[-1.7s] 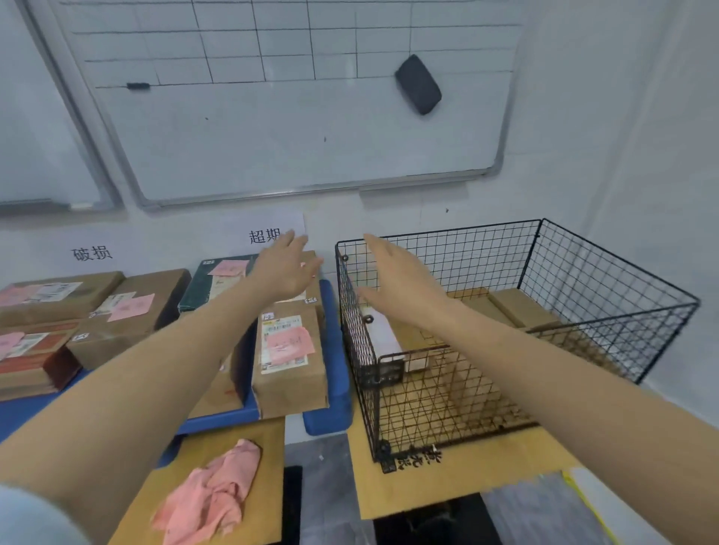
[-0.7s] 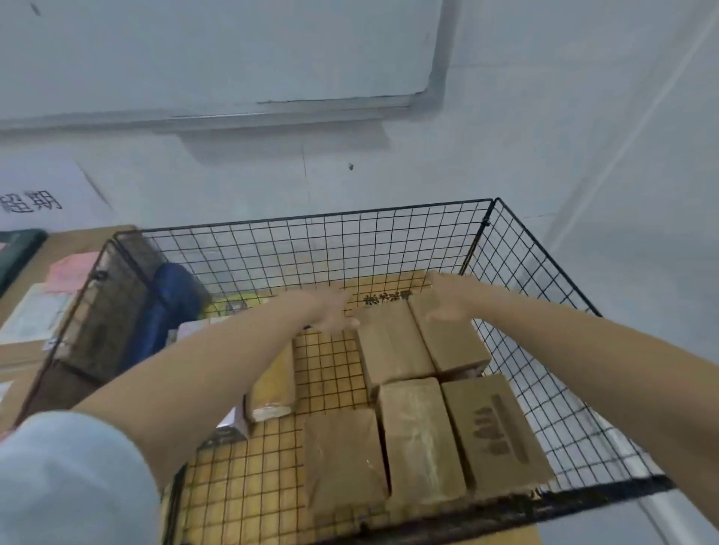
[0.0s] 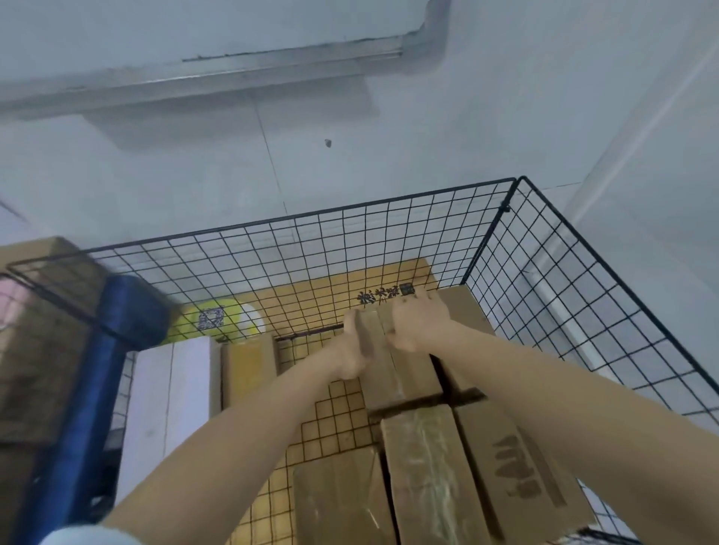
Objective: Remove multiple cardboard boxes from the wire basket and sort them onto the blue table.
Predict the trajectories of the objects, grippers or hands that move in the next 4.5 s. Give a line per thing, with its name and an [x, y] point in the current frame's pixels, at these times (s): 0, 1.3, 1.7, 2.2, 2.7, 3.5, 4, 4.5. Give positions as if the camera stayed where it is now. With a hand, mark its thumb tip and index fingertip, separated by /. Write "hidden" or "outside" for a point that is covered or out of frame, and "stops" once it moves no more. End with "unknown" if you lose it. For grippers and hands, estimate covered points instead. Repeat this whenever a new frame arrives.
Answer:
small brown cardboard box with white label and pink note: [397, 362] [219, 206] [228, 229] [231, 238] [259, 261] [285, 230] [288, 185] [261, 186]
left hand: [368, 358]/[347, 305] [161, 110]/[150, 158] [186, 238]/[185, 193] [158, 271]/[166, 192] [164, 245]/[133, 191] [231, 240]/[198, 186] [294, 239]/[239, 185] [221, 225]/[165, 147]
right hand: [390, 331]/[401, 305] [215, 128]/[307, 103] [286, 251]/[294, 144] [259, 291]/[276, 168] [277, 343]/[331, 145] [313, 340]/[343, 167] [272, 296]/[346, 186] [285, 279]/[319, 126]

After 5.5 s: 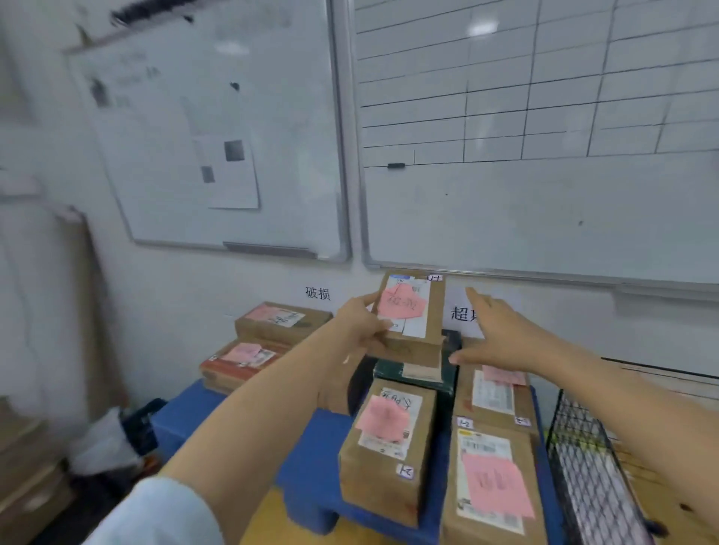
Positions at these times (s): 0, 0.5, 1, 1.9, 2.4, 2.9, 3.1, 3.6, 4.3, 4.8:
small brown cardboard box with white label and pink note: [409, 314] [305, 311] [261, 313] [271, 313] [269, 305] stops
left hand: [389, 328]/[382, 295] [277, 321]/[275, 296] [230, 311]/[236, 294] [242, 296]/[242, 285] [269, 308]/[278, 281] [427, 345]/[424, 311] [565, 379]/[538, 348] outside outside/[655, 427] [601, 497]/[577, 466]
right hand: [444, 358]/[464, 280] [310, 339]/[334, 288] [238, 322]/[260, 289] [244, 312]/[264, 291] [299, 321]/[308, 287] [512, 387]/[533, 328] outside outside outside [654, 515]/[649, 501]

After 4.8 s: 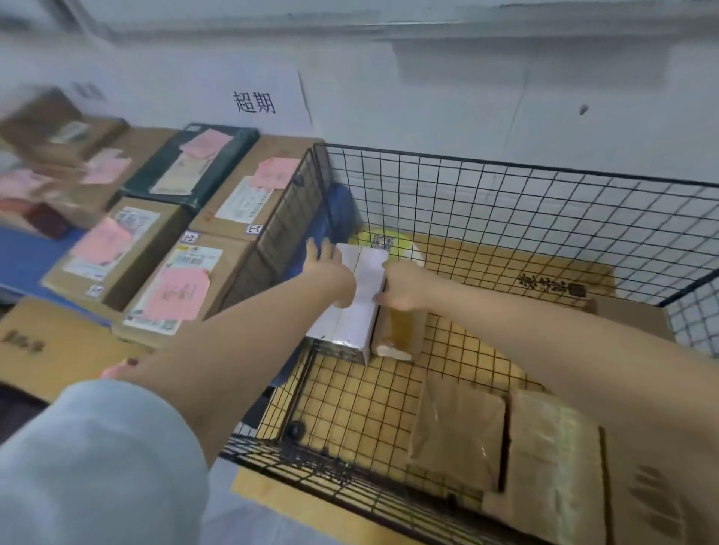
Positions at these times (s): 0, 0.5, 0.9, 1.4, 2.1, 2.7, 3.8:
white box with black ends: [353, 301] [360, 310] [389, 312] [481, 254] [620, 29] [511, 146] [497, 144]
narrow box with yellow tape: [401, 331] [401, 331] [453, 338] [429, 350] stops
left hand: [330, 289]/[334, 264] [363, 305]/[354, 288] [376, 282]/[364, 272] [494, 148]/[455, 186] [582, 49]/outside [479, 160]/[480, 149] [438, 170]/[409, 112]
right hand: [371, 299]/[384, 287] [367, 300]/[383, 296] [386, 294]/[403, 282] [493, 172]/[512, 212] [671, 2]/[668, 36] [522, 180]/[563, 160] [540, 179]/[622, 78]

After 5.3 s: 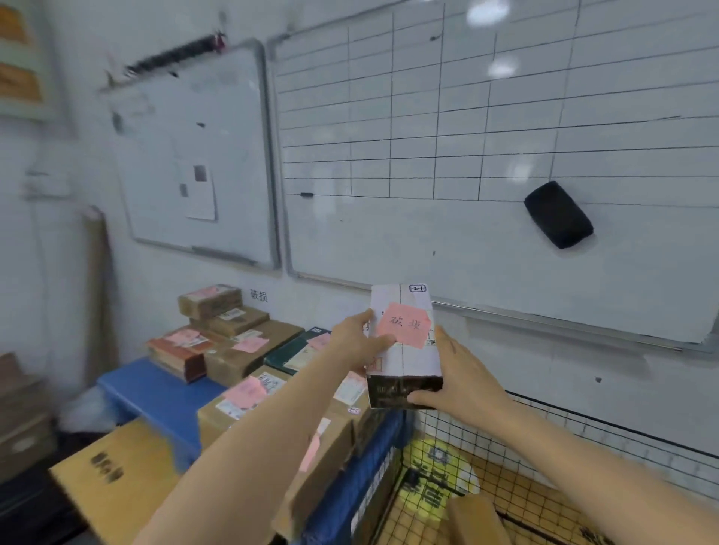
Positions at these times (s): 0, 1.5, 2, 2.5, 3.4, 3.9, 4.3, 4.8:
white box with black ends: [403, 342] [209, 301] [212, 299] [206, 298] hidden hidden hidden hidden
left hand: [392, 335]/[367, 305] [206, 291]/[206, 293] [207, 298]/[215, 290] [203, 288]/[211, 278] [391, 356]/[410, 336] [540, 404]/[552, 386] [591, 512]/[599, 479] outside
right hand: [401, 397]/[415, 323] [206, 310]/[222, 298] [205, 312]/[221, 297] [202, 310]/[222, 286] [441, 445]/[502, 386] outside outside outside

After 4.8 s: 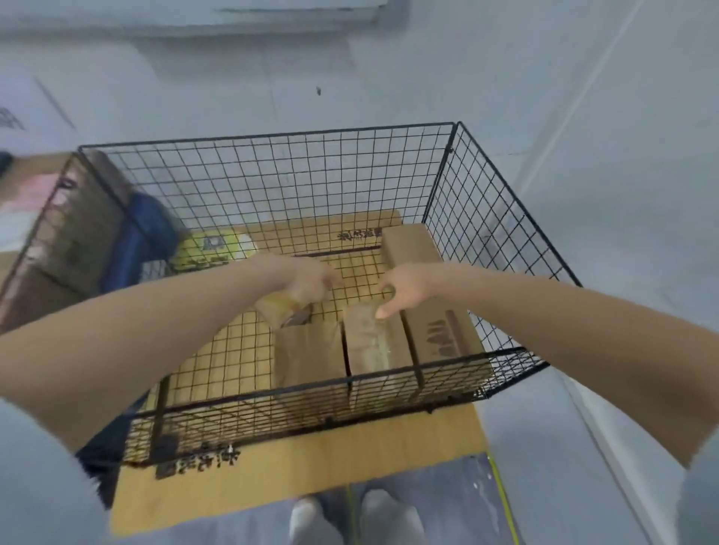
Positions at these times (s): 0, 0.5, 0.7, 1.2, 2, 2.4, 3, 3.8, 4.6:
brown cardboard box wrapped in shiny tape: [377, 346] [375, 351] [369, 321] [326, 198] [296, 101] [293, 76] [298, 84] [298, 68] [304, 74]
left hand: [324, 294]/[339, 281] [345, 310]/[348, 306] [339, 268]/[342, 271] [301, 124]/[289, 152] [251, 74]/[233, 105] [268, 92]/[207, 62] [268, 88]/[242, 108] [298, 126]/[247, 56] [287, 128]/[255, 75]
right hand: [375, 312]/[380, 282] [359, 321]/[376, 307] [346, 286]/[371, 281] [313, 171]/[339, 137] [317, 100]/[346, 47] [316, 57]/[369, 79] [308, 86]/[344, 73] [320, 120]/[342, 52] [326, 139]/[322, 47]

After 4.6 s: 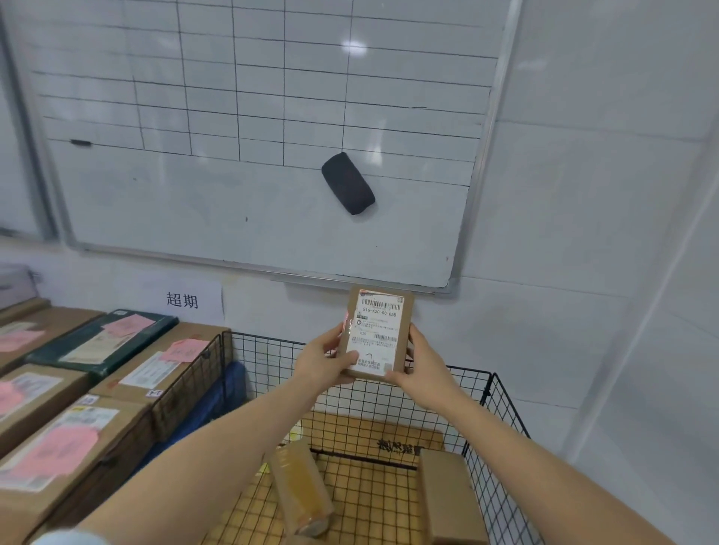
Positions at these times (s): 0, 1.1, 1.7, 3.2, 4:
brown cardboard box wrapped in shiny tape: [376, 334] [369, 340] [368, 340] [356, 342] [328, 338]
left hand: [357, 358]/[347, 321] [369, 358]/[352, 314] [337, 353]/[348, 321] [341, 352]/[324, 301] [301, 342]/[291, 305]
right hand: [381, 372]/[392, 318] [385, 336]/[383, 325] [374, 366]/[419, 296] [349, 384]/[379, 317] [338, 388]/[386, 317]

